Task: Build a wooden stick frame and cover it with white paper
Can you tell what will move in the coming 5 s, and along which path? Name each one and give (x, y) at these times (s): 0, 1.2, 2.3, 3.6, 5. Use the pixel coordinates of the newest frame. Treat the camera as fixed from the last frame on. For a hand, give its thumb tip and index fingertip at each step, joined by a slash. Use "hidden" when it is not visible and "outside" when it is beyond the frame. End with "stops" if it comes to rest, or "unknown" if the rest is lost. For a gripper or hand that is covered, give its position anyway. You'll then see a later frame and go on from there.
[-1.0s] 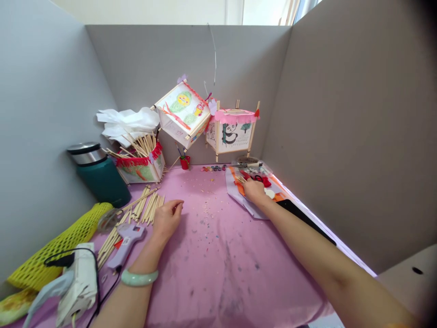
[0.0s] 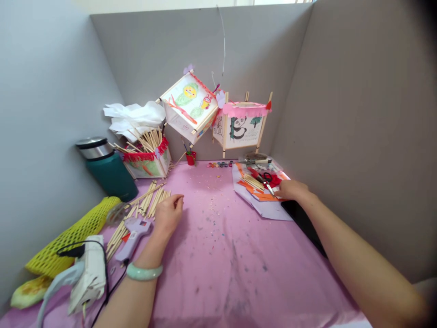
small white wad: (277, 191) (247, 205) (246, 206) (245, 205) (231, 189)
lavender hot glue gun: (135, 235) (135, 235) (135, 235) (142, 223) (125, 227)
white power strip: (91, 271) (91, 271) (100, 260) (99, 248) (99, 248)
left hand: (181, 199)/(184, 197) (145, 225)/(147, 218) (100, 276)/(78, 267) (133, 243)/(131, 231) (185, 213)/(184, 209)
right hand: (275, 191)/(280, 192) (248, 204)/(251, 206) (246, 207)/(249, 209) (246, 209)/(247, 206) (231, 191)/(233, 188)

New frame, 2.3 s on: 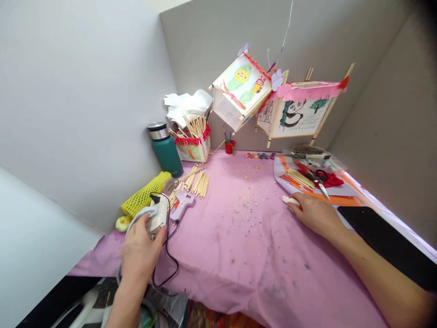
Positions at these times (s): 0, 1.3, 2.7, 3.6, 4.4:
small white wad: (289, 200) (288, 200) (272, 181) (262, 164) (251, 160)
lavender hot glue gun: (183, 202) (189, 195) (175, 196) stops
white power strip: (159, 215) (157, 206) stops
left hand: (162, 225)/(149, 215) (184, 208)/(182, 199) (225, 194)/(223, 191) (208, 190)/(209, 194) (209, 191)/(208, 193)
right hand: (289, 202)/(292, 204) (289, 204)/(290, 200) (272, 183)/(274, 180) (262, 164)/(264, 161) (250, 159)/(251, 156)

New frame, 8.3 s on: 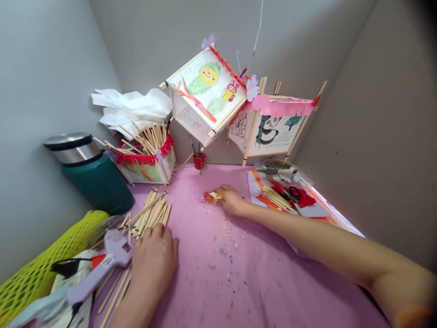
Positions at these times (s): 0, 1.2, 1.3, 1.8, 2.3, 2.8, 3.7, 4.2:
colorful sticker strip: (213, 196) (192, 168) (191, 170) (188, 174) (182, 182) (178, 187) (215, 179) hidden
left hand: (173, 237)/(169, 237) (172, 237)/(169, 234) (173, 237)/(169, 234) (171, 236)/(167, 231) (176, 236)/(169, 225) (174, 235)/(160, 224) stops
right hand: (218, 193)/(215, 189) (189, 172)/(190, 168) (191, 175)/(192, 172) (188, 179)/(187, 177) (189, 184)/(182, 183) (185, 189)/(179, 188) (215, 183)/(208, 183) unknown

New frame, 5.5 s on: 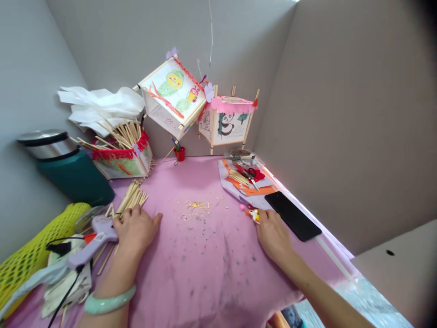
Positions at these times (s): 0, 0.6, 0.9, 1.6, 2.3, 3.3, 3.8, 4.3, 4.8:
colorful sticker strip: (251, 213) (233, 198) (223, 194) (200, 190) (185, 193) (193, 195) (187, 199) (181, 204) (174, 212)
pile of wood shavings: (197, 209) (197, 209) (197, 209) (197, 209) (192, 215) (189, 221) stops
left hand: (158, 214)/(142, 210) (157, 214)/(142, 209) (158, 214)/(143, 210) (158, 214)/(143, 211) (155, 211)/(145, 206) (182, 207)/(184, 210) (219, 165)/(223, 164) (142, 216)/(145, 212) unknown
right hand: (259, 221)/(255, 215) (239, 204)/(236, 201) (227, 201)/(225, 198) (206, 195)/(204, 193) (190, 198)/(185, 194) (199, 192)/(199, 188) unknown

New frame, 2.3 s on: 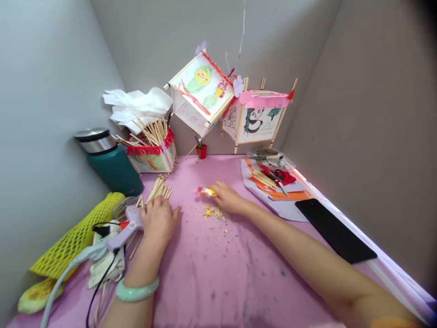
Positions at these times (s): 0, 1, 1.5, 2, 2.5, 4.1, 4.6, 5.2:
colorful sticker strip: (207, 191) (214, 193) (209, 197) (202, 202) (195, 210) (209, 197) stops
left hand: (178, 206)/(169, 200) (204, 206)/(206, 208) (245, 164)/(249, 163) (168, 211)/(170, 207) unknown
right hand: (211, 197)/(207, 192) (221, 191)/(220, 188) unknown

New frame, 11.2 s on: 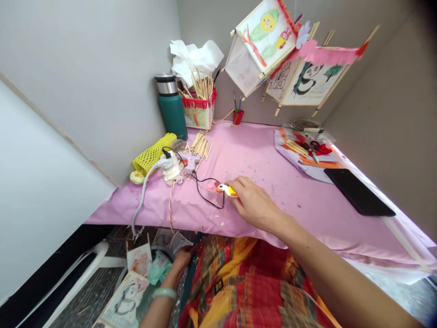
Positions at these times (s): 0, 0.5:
colorful sticker strip: (223, 189) (231, 184)
right hand: (234, 195)/(225, 190) (242, 191)/(231, 183)

